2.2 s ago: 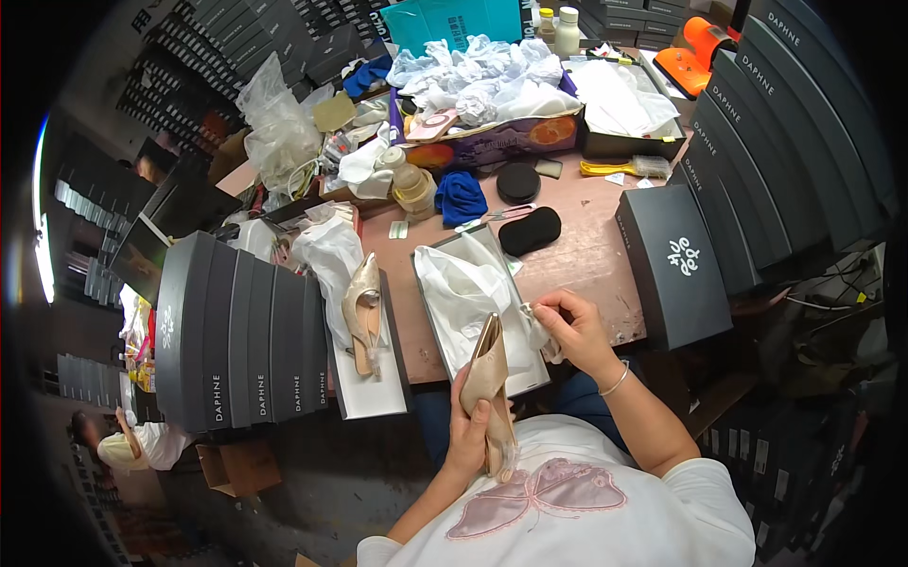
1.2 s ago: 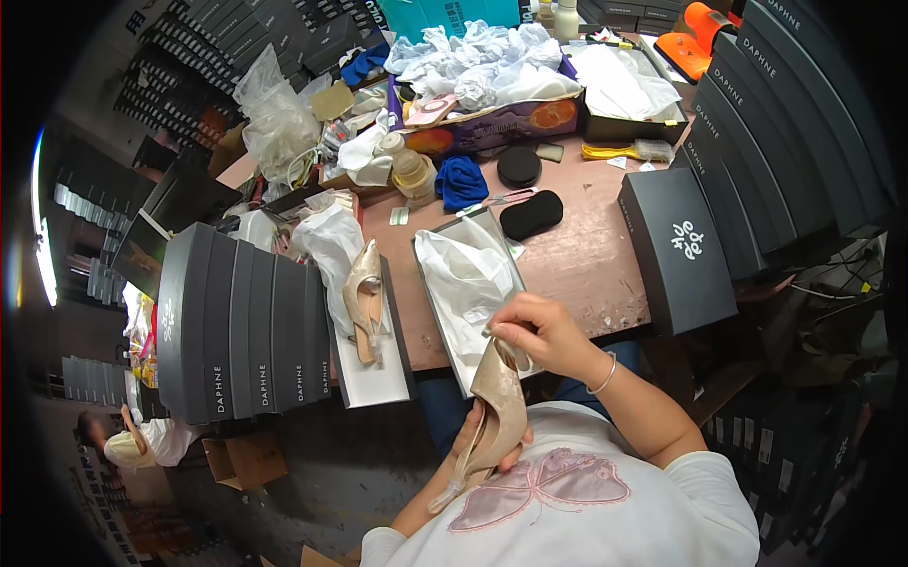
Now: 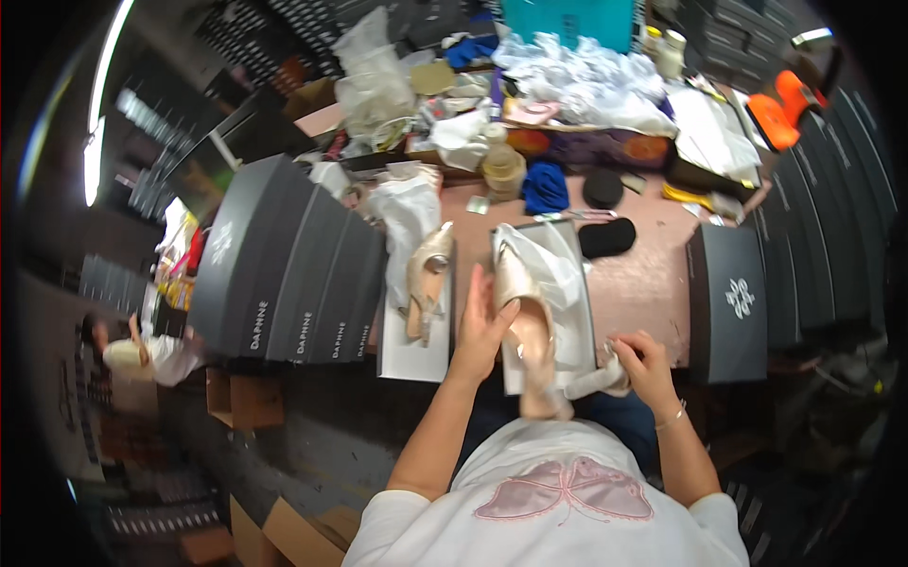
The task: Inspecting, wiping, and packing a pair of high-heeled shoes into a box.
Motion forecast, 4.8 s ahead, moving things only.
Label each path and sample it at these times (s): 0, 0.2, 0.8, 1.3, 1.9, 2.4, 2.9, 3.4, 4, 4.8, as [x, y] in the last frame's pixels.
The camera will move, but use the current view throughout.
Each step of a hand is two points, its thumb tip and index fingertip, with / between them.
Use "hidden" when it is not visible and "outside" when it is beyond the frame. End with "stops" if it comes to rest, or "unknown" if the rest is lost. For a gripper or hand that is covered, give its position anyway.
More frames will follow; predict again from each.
champagne slingback high-heeled shoe: [525, 315] [529, 286] stops
champagne slingback high-heeled shoe: [428, 278] [428, 267] [554, 373] [579, 375] [570, 376] [563, 384] [559, 366] [556, 373] [537, 361] [511, 356]
small off-white wiping cloth: [602, 377] [603, 373] [591, 293] [646, 322] [603, 342] [583, 336] [616, 337] [587, 329] [613, 307] [526, 170]
left hand: [515, 303]/[482, 266] [435, 279]/[404, 259] [542, 400]/[532, 361] [581, 407]/[570, 357] [572, 405]/[558, 364] [568, 403]/[557, 366] [565, 400]/[555, 366] [564, 406]/[553, 370] [501, 370]/[539, 358] [475, 360]/[519, 349]
right hand: [618, 347]/[613, 341] [609, 355]/[606, 351] [600, 275]/[590, 269] [658, 295]/[655, 288] [600, 318]/[599, 306] [593, 336]/[591, 323] [623, 315]/[615, 314] [581, 328]/[582, 320] [627, 273]/[619, 268] [520, 143]/[522, 139]

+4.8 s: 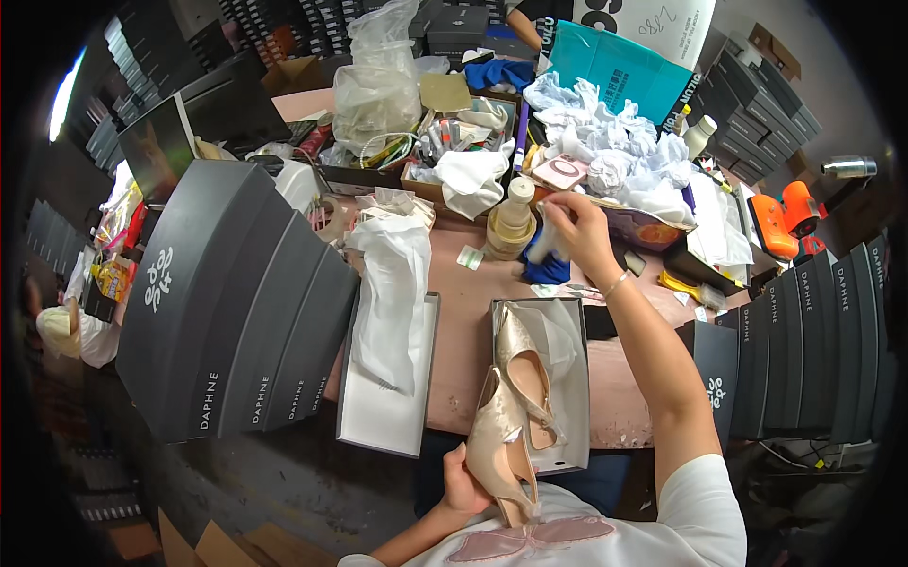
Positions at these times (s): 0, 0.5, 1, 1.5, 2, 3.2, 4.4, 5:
champagne slingback high-heeled shoe: [499, 442] [485, 452] [496, 463] [497, 477] [510, 499] [510, 515] stops
small off-white wiping cloth: [546, 241] [527, 225] [589, 228] [525, 211] [532, 484] [508, 478] stops
clear plastic bottle with white cap: [514, 215] [511, 218] [560, 203] [514, 220] stops
left hand: [458, 442]/[502, 429] [445, 436]/[487, 422] [469, 441]/[486, 415] [467, 453]/[482, 414] [479, 484]/[506, 443] [481, 484]/[508, 451] [492, 481]/[516, 450] [495, 486]/[514, 447]
right hand: [549, 209]/[549, 203] [522, 206]/[527, 185] [611, 201]/[626, 198] [525, 199]/[527, 181] [535, 495]/[536, 483] [509, 490]/[514, 482] [516, 485]/[520, 476] [514, 486]/[520, 476]

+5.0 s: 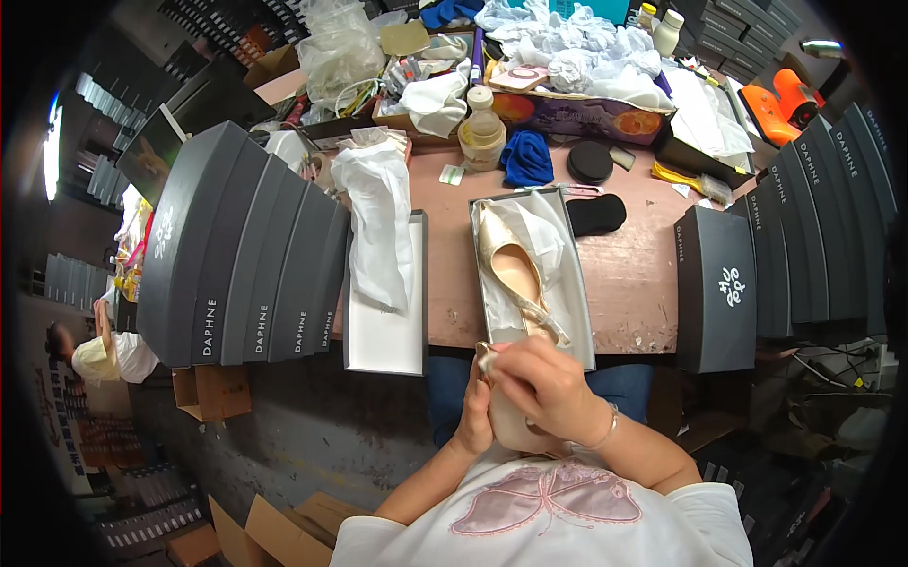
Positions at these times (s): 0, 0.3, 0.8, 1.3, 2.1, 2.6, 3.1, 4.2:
champagne slingback high-heeled shoe: [509, 418] [499, 379] [491, 465] [490, 467] [495, 479] [529, 461] [495, 462] [478, 430]
small off-white wiping cloth: [487, 363] [546, 360] [594, 439] [583, 435] [552, 450] [571, 443] [600, 423] [514, 382]
left hand: [481, 382]/[506, 344] [483, 356]/[491, 302] [525, 462]/[546, 433] [528, 455]/[544, 434] [541, 466]/[546, 452] [545, 467]/[550, 446] [529, 454]/[544, 432] [478, 383]/[513, 358]
right hand: [498, 378]/[499, 364] [546, 348]/[546, 342] [586, 431]/[584, 430] [581, 432]/[578, 427] [569, 449]/[571, 443] [579, 445]/[578, 437] [597, 416]/[597, 411] [525, 388]/[523, 378]

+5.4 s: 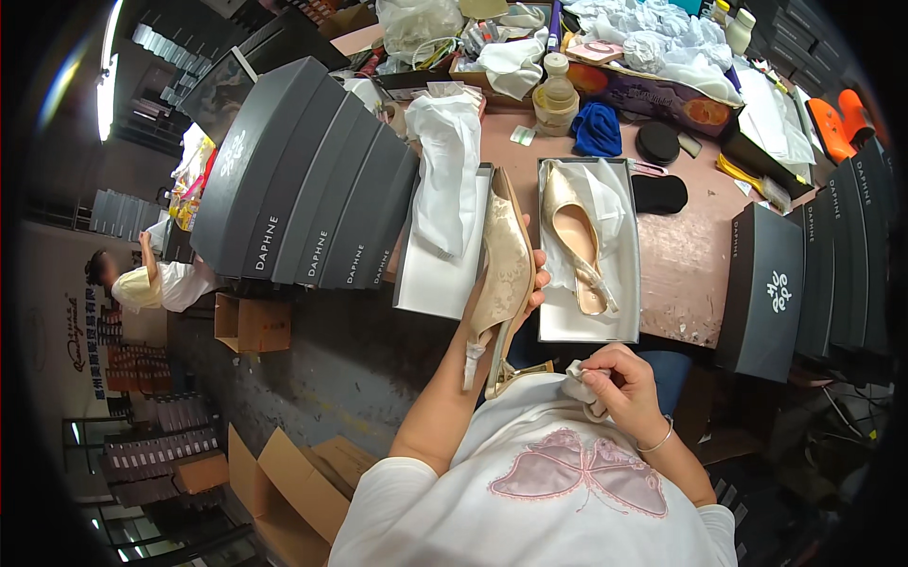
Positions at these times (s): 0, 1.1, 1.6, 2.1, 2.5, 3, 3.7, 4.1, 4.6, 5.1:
champagne slingback high-heeled shoe: [501, 281] [550, 375] [552, 371] [562, 385] [555, 379] [553, 380] [531, 365] [506, 351] [524, 370] [478, 326]
small off-white wiping cloth: [585, 383] [601, 360] [597, 336] [597, 336] [629, 339] [667, 329] [720, 258] stops
black oval sponge: [658, 194] [658, 194] [658, 194] [658, 194] [658, 194] [658, 194] [658, 194] [658, 190] [608, 265] [670, 201]
left hand: [503, 249]/[522, 219] [542, 327]/[560, 310] [549, 315]/[580, 317] [563, 336]/[582, 362] [548, 327]/[573, 362] [529, 331]/[589, 336] [523, 311]/[570, 329] [494, 303]/[544, 319] [525, 322]/[552, 310] [574, 369]/[594, 351]
right hand: [584, 377]/[585, 369] [608, 312]/[586, 298] [616, 354]/[614, 341] [598, 314]/[595, 302] [682, 296]/[678, 289] [673, 316]/[669, 309] [711, 232]/[715, 208] [667, 209]/[664, 181] [611, 298]/[598, 273] [580, 401]/[559, 304]

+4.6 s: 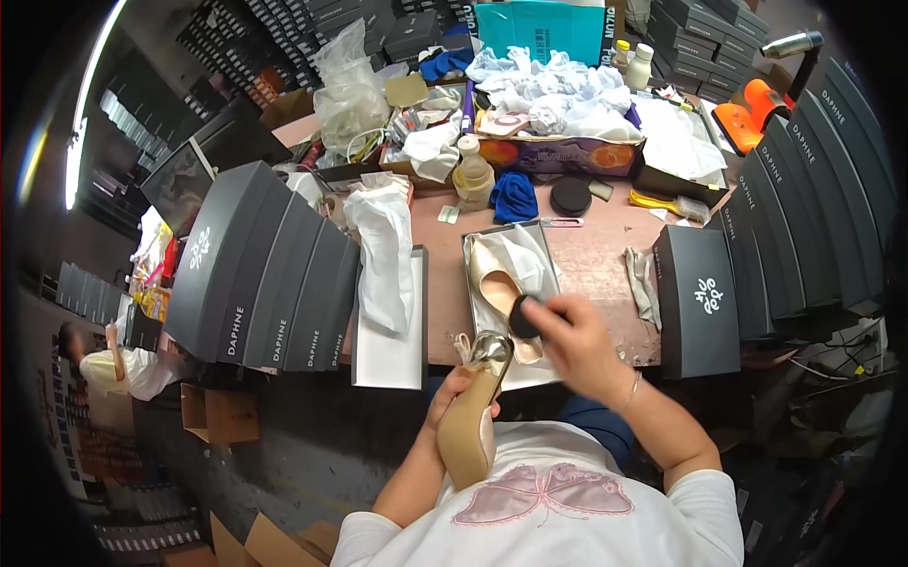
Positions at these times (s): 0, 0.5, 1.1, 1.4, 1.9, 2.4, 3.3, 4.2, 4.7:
champagne slingback high-heeled shoe: [497, 286] [497, 286] [500, 286] [517, 279] [449, 346] [477, 336] [519, 329] [550, 296] [556, 329]
champagne slingback high-heeled shoe: [471, 418] [424, 386] [404, 303] [399, 293] [399, 293] [399, 293] [399, 293] [436, 312] [496, 332]
black oval sponge: [528, 316] [585, 245] stops
small white paper stuffing wad: hidden hidden hidden hidden hidden [484, 363] [511, 308] hidden hidden
left hand: [468, 379]/[491, 364] [520, 411]/[535, 392] [395, 314]/[384, 295] [431, 316]/[422, 292] [407, 335]/[459, 322] [471, 349]/[480, 338] [482, 342]/[489, 326] [426, 358]/[456, 347] [484, 380]/[515, 373]
right hand: [538, 343]/[519, 324] [529, 436]/[495, 358] [509, 349]/[519, 292] [529, 333]/[531, 288] [520, 310]/[511, 294] [503, 378]/[490, 359] [509, 312]/[511, 264] [558, 352]/[552, 319] [583, 368]/[561, 362]

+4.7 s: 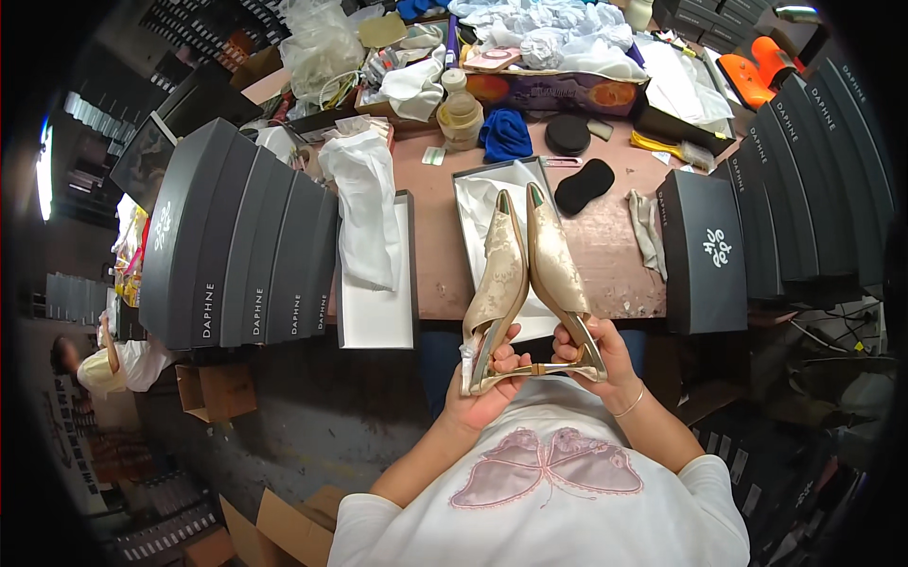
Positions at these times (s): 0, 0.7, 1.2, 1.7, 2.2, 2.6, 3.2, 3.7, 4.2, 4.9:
champagne slingback high-heeled shoe: [556, 276] [554, 281] [546, 285] [530, 260] [625, 235] stops
champagne slingback high-heeled shoe: [497, 286] [499, 279] [482, 288] [484, 281] [524, 242] [551, 223] [605, 295] hidden hidden hidden
white fabric dust bag: [363, 208] [363, 208] [363, 208] [363, 208] [363, 208] [349, 214] [484, 176] [505, 237] [510, 242] [616, 272]
left hand: [482, 337]/[516, 328] [471, 348]/[510, 333] [430, 343]/[465, 328] [498, 360]/[462, 319] [529, 336]/[504, 289] [329, 156]/[320, 137] [464, 217]/[474, 191] [526, 356]/[565, 331] [486, 349]/[441, 304] [545, 337]/[543, 283]
right hand: [591, 322]/[566, 315] [582, 338]/[552, 320] [580, 344]/[570, 291] [578, 328]/[593, 281] [553, 316]/[564, 260] [598, 294]/[570, 262] [635, 330]/[592, 302] [519, 260]/[510, 243] [476, 289]/[473, 258] [604, 294]/[594, 266]

